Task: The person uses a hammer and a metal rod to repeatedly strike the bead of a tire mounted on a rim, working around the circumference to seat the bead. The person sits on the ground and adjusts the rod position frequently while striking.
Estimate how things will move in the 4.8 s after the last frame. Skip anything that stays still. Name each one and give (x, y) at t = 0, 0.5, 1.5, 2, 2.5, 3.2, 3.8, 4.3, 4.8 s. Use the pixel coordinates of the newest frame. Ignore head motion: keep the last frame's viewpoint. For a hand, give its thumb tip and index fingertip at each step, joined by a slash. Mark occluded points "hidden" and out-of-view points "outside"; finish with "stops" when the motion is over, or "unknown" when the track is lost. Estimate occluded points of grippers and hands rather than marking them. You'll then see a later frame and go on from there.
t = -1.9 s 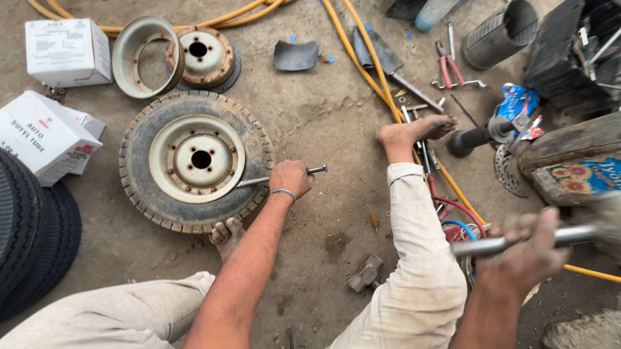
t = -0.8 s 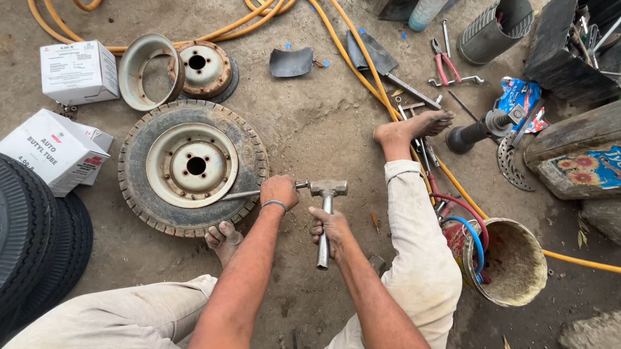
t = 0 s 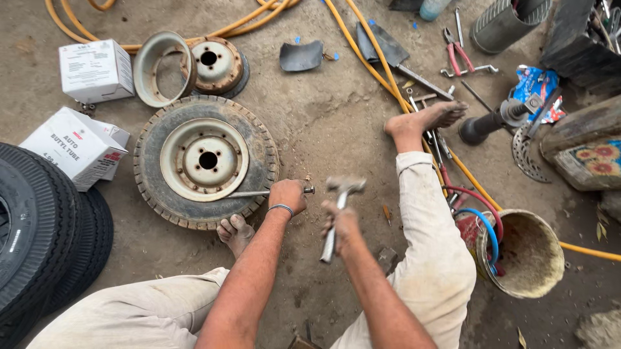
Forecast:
hammer with steel handle: (340, 207) (376, 211) (378, 198) (484, 208) (472, 192) (425, 197) (352, 212) (374, 208) (575, 210)
metal rod: (271, 193) (270, 193) (287, 170) (288, 188) (283, 195) (275, 200) (277, 200) (285, 190) (306, 178)
worn tire on cream rim: (207, 161) (207, 161) (215, 161) (214, 162) (214, 162) (214, 162) (213, 158) (219, 160) (230, 160)
left hand: (295, 197)/(294, 196) (300, 197)/(300, 194) (284, 184)/(250, 155) (314, 191)/(309, 189) (312, 198)/(311, 195) (308, 207)/(312, 203) (268, 206)/(262, 175) (276, 207)/(260, 166) (325, 181)/(321, 178)
right hand: (322, 204)/(329, 212) (359, 198)/(365, 205) (365, 201)/(373, 204) (445, 182)/(443, 188) (471, 175)/(458, 176) (415, 185)/(413, 198) (342, 208)/(347, 217) (368, 204)/(371, 211) (557, 182)/(540, 197)

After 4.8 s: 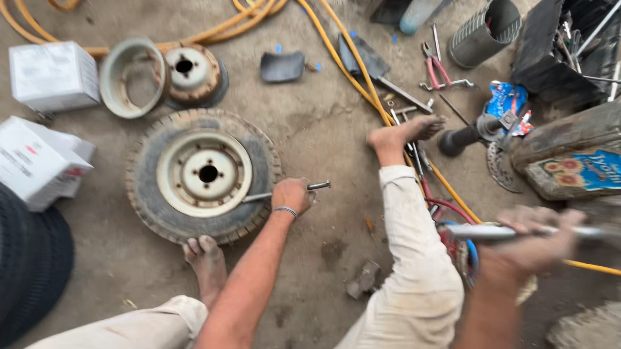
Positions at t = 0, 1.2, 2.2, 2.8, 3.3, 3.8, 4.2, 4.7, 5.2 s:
hammer with steel handle: (553, 233) (391, 224) (342, 236) (355, 237) (351, 237) (333, 230) (320, 225) (453, 242) (324, 227)
metal rod: (286, 192) (273, 214) (267, 215) (280, 208) (276, 202) (271, 195) (257, 204) (260, 209) (250, 216)
worn tire on cream rim: (206, 174) (206, 174) (204, 173) (200, 194) (195, 187) (190, 179) stops
left hand: (305, 195)/(301, 192) (301, 219)/(296, 216) (220, 190)/(209, 173) (235, 188)/(224, 180) unknown
right hand: (535, 205)/(519, 219) (391, 211)/(390, 219) (327, 226)/(334, 235) (344, 227)/(350, 239) (346, 228)/(349, 239) unknown

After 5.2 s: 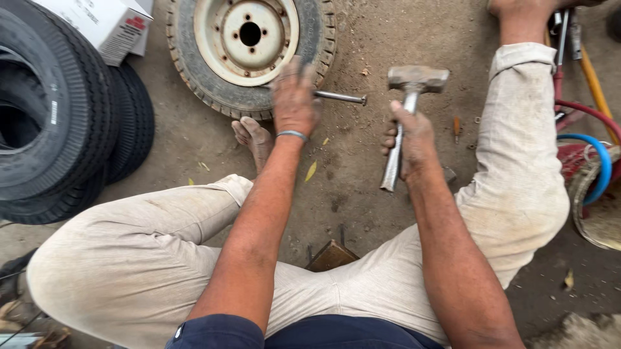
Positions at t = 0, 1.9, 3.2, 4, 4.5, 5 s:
hammer with steel handle: (406, 114) (390, 132) hidden (575, 157) (464, 130) (447, 132)
metal rod: (318, 94) (321, 92) (350, 84) (345, 96) (334, 104) (344, 108)
worn tire on cream rim: (250, 35) (268, 41) (268, 41) (268, 41) (271, 35) (272, 48)
left hand: (316, 102)/(309, 63) (360, 99)/(360, 97) (389, 80)/(380, 85) (375, 105)/(378, 103) (318, 109)/(327, 63) (314, 126)/(284, 79)
right hand: (397, 111)/(401, 123) (386, 136)/(388, 139) unknown

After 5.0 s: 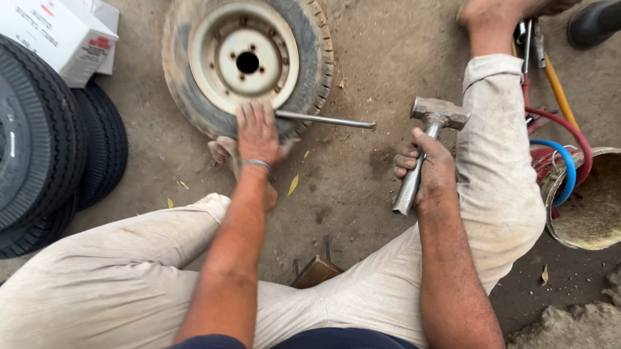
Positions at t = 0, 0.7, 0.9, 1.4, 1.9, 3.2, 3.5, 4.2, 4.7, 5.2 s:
hammer with steel handle: (427, 142) outside (391, 128) (613, 176) (405, 136) (612, 151) (435, 135) (406, 121) (441, 133) (446, 139)
metal rod: (325, 119) (337, 87) (319, 93) (324, 101) (306, 109) (345, 96) (334, 102) (324, 106) (329, 108) (329, 114)
worn tire on cream rim: (247, 63) (247, 46) (247, 46) (247, 46) (246, 42) (265, 40) (265, 40) (265, 40) (266, 40) (265, 50)
left hand: (296, 138)/(261, 92) (379, 88)/(371, 83) (359, 94)/(360, 93) (357, 111)/(360, 109) (315, 124)/(319, 83) (366, 104)/(365, 100) (357, 109)/(357, 110) (354, 122)/(352, 116) (291, 58)/(277, 45) (279, 68)/(275, 58)
right hand: (421, 135)/(423, 146) outside (389, 116)/(396, 123) outside (397, 132)/(398, 140) (557, 113)/(542, 133) (419, 125)/(422, 130) (389, 117)/(395, 125) (440, 111)/(439, 126) (443, 114)/(442, 130)

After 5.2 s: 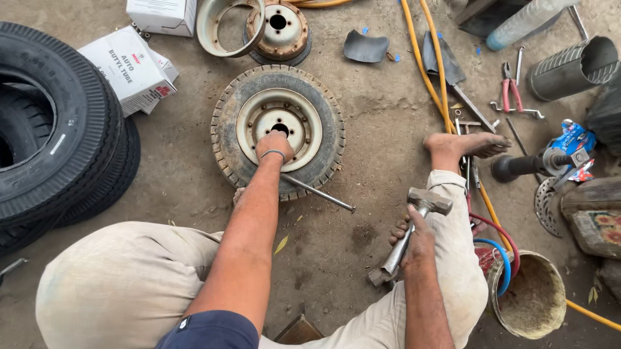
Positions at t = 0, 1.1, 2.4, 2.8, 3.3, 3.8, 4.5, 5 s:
hammer with steel handle: (412, 226) (511, 238) (404, 200) (416, 201) (534, 242) (502, 217) (385, 220) (417, 218)
metal rod: (317, 192) (313, 163) (294, 167) (318, 146) (321, 163) (309, 168) (295, 175) (307, 173)
worn tire on cream rim: (278, 132) (247, 123) (245, 117) (252, 118) (255, 121) stops
left hand: (286, 148)/(284, 140) (332, 169)/(333, 167) (284, 177)/(256, 137) (309, 158)/(281, 129) (340, 169)/(339, 168) (332, 181)/(333, 180) (294, 175)/(303, 149) (298, 179)/(268, 145)
right hand: (411, 206)/(409, 219) (495, 207)/(489, 213) (397, 187)/(398, 190) (415, 187)/(415, 194) (486, 176)/(480, 185) (513, 214)/(491, 224) (387, 206)/(382, 218) (428, 209)/(415, 216)

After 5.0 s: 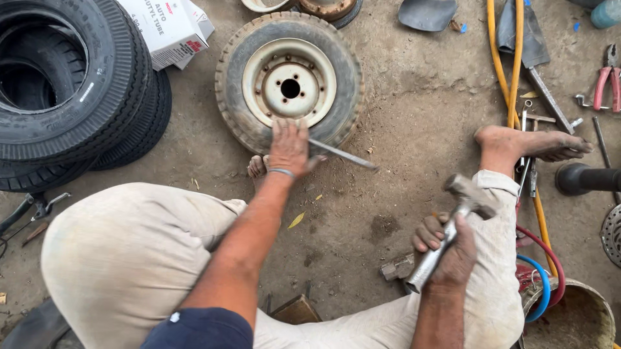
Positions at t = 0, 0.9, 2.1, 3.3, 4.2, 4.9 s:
hammer with steel handle: (451, 225) (423, 209) (365, 218) (600, 318) (382, 221) (427, 212)
metal rod: (337, 152) (347, 150) (323, 155) (365, 162) (332, 166) (329, 154)
worn tire on cream rim: (289, 88) (303, 98) stops
left hand: (325, 157)/(299, 117) (372, 160)/(376, 160) (355, 174)/(360, 173) (393, 175)/(388, 169) (361, 187)/(362, 182) (352, 189)/(352, 186)
right hand: (466, 217)/(449, 222) (444, 195)/(420, 200) (371, 204)/(373, 212) (601, 267)/(583, 265) (385, 208)/(384, 216) (436, 188)/(427, 200)

